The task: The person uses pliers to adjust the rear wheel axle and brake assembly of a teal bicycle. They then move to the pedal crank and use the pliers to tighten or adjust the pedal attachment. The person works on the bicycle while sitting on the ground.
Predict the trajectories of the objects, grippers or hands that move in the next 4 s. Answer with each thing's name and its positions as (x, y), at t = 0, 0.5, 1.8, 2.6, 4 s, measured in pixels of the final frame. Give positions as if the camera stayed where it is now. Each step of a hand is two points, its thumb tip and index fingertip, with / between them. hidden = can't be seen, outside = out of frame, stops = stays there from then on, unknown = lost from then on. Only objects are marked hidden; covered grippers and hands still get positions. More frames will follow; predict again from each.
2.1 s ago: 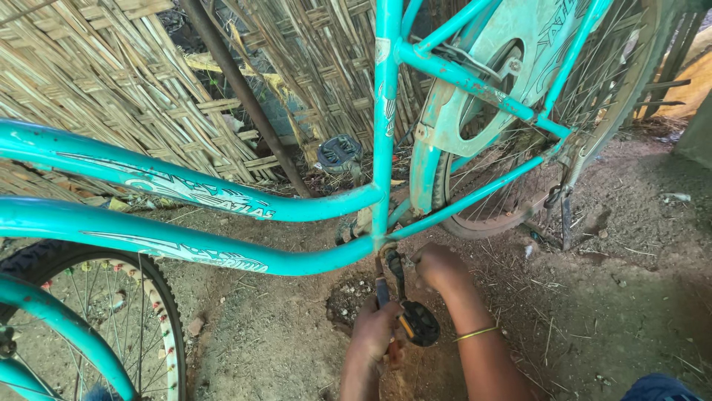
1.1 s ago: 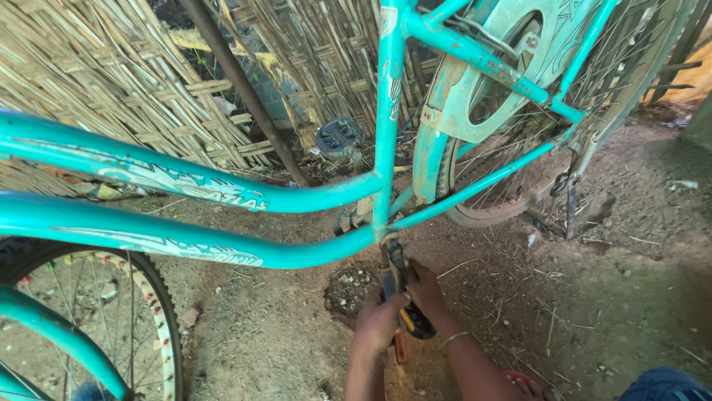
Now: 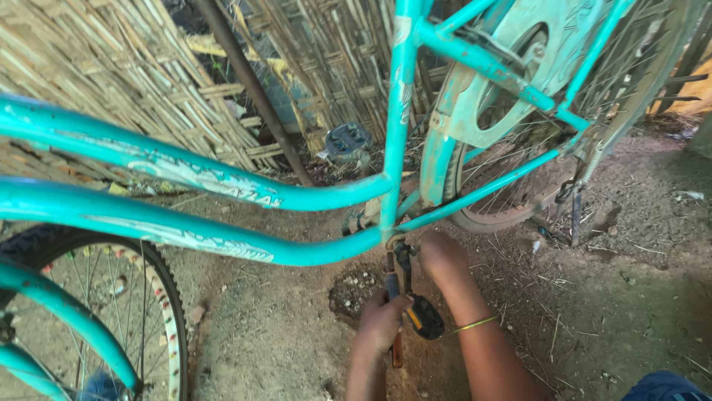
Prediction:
right hand: (431, 247)/(428, 249) (406, 264)/(407, 259) (427, 250)/(422, 246) (408, 262)/(412, 257) (435, 262)/(433, 257)

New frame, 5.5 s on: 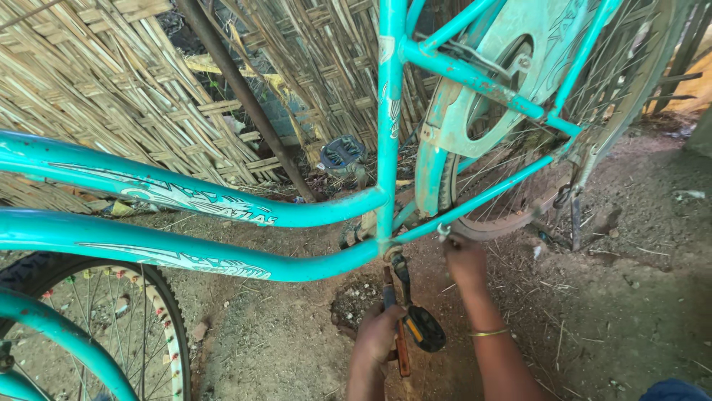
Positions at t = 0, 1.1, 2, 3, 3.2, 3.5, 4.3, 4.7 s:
small silver wrench: (446, 235) (423, 262) hidden (420, 269) (417, 266) (420, 265) (414, 259) (422, 266)
right hand: (443, 237)/(442, 244) (438, 277)/(437, 260) (405, 292)/(410, 281) (424, 278)/(422, 268) (414, 272)/(416, 268) (422, 272)/(421, 266) (427, 267)/(421, 262) (414, 280)/(417, 272)

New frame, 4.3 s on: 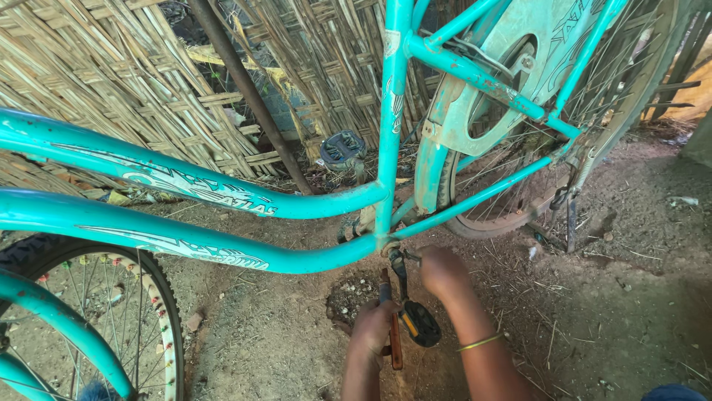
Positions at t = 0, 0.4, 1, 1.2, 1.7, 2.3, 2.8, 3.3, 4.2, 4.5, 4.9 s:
small silver wrench: (412, 256) (420, 263) (431, 273) (435, 275) (414, 271) hidden hidden (440, 257) (435, 254) (423, 259) (414, 259)
left hand: (398, 305)/(391, 305) (403, 306)/(402, 308) (394, 310)/(393, 312) (394, 311)/(393, 312) (397, 310)/(396, 312) (402, 308)/(399, 307) (403, 308)/(404, 311) (388, 312)/(387, 313) stops
right hand: (425, 264)/(419, 259) (411, 277)/(414, 269) (429, 279)/(423, 268) (436, 280)/(438, 275) (414, 271)/(410, 275) (414, 273)/(412, 278) (411, 273)/(408, 270) (434, 256)/(437, 250) (446, 261)/(441, 254) (439, 260)/(432, 256) (431, 256)/(430, 256)

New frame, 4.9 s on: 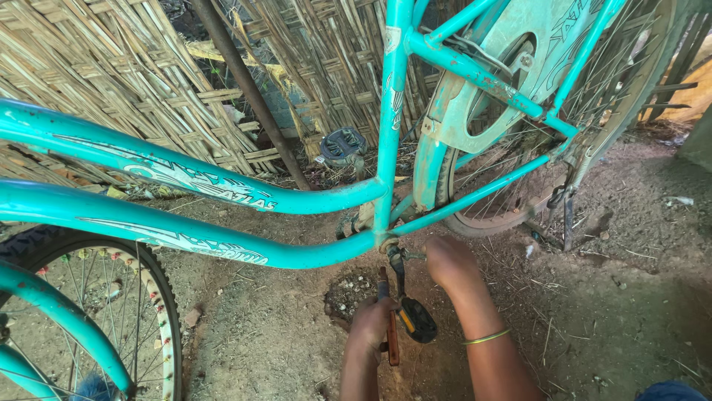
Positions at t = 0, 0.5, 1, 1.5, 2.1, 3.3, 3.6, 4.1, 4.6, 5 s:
small silver wrench: (416, 255) (401, 251) (414, 265) (424, 276) (428, 254) hidden hidden hidden (444, 254) (413, 256)
right hand: (432, 252)/(432, 252) (414, 245)/(414, 249) (408, 280)/(411, 276) (428, 281)/(424, 268) (432, 260)/(428, 257) (415, 260)/(414, 263) (419, 268)/(418, 268) (413, 292)/(413, 283) (450, 257)/(447, 257) (430, 260)/(426, 261)

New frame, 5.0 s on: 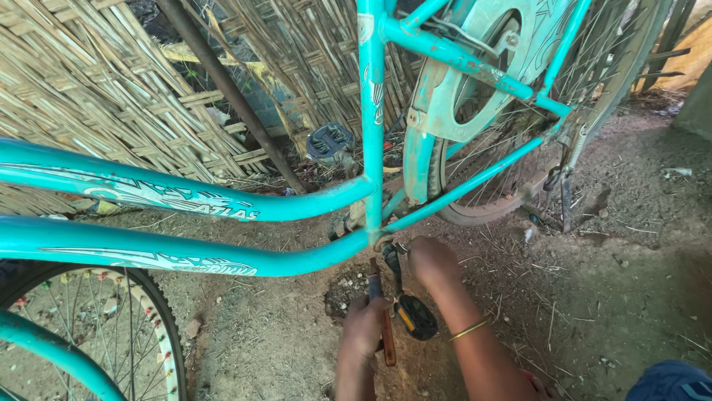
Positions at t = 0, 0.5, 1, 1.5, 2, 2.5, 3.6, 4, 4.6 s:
pliers with orange and blue handles: (380, 305) (394, 300) (396, 299) (393, 295) (351, 277) (375, 260) (424, 187) (439, 169) outside
small silver wrench: (403, 251) (399, 251) (400, 251) (416, 237) (432, 224) (421, 199) (280, 285) outside outside
left hand: (384, 300)/(383, 301) (403, 299)/(397, 301) (406, 300)/(399, 296) (398, 293)/(394, 293) (359, 291)/(357, 280) (381, 286)/(382, 269) (444, 227)/(436, 227) (444, 215)/(443, 188) outside
right hand: (420, 253)/(416, 255) (414, 263)/(415, 264) (414, 263)/(413, 262) (402, 259)/(402, 244) (431, 229)/(434, 220) (414, 214)/(426, 194) (444, 269)/(426, 241) outside outside

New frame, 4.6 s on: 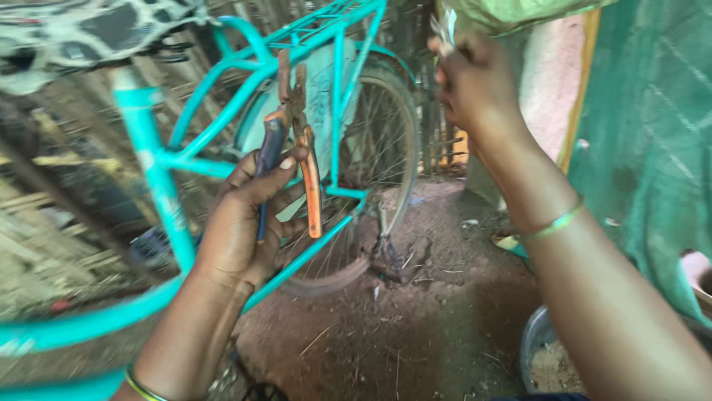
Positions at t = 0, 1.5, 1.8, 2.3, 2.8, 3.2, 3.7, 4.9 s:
pliers with orange and blue handles: (289, 150) (344, 215) (339, 218) (340, 206) (339, 205) (333, 192) (331, 175) (419, 216)
small silver wrench: (445, 33) (402, 160) (391, 163) (391, 165) (372, 171) (349, 199) (375, 179) (435, 225)
left hand: (287, 167)/(292, 150) (324, 197)/(341, 204) (328, 195)/(342, 202) (331, 201)/(336, 204) (308, 183)/(332, 189) (301, 171)/(332, 178) (283, 156)/(315, 164) (438, 210)/(432, 211)
right hand: (440, 53)/(436, 64) (406, 168)/(400, 165) (395, 169)/(394, 163) (396, 172)/(395, 164) (367, 204)/(371, 193) (357, 222)/(349, 212) (375, 202)/(354, 174) (444, 258)/(434, 244)

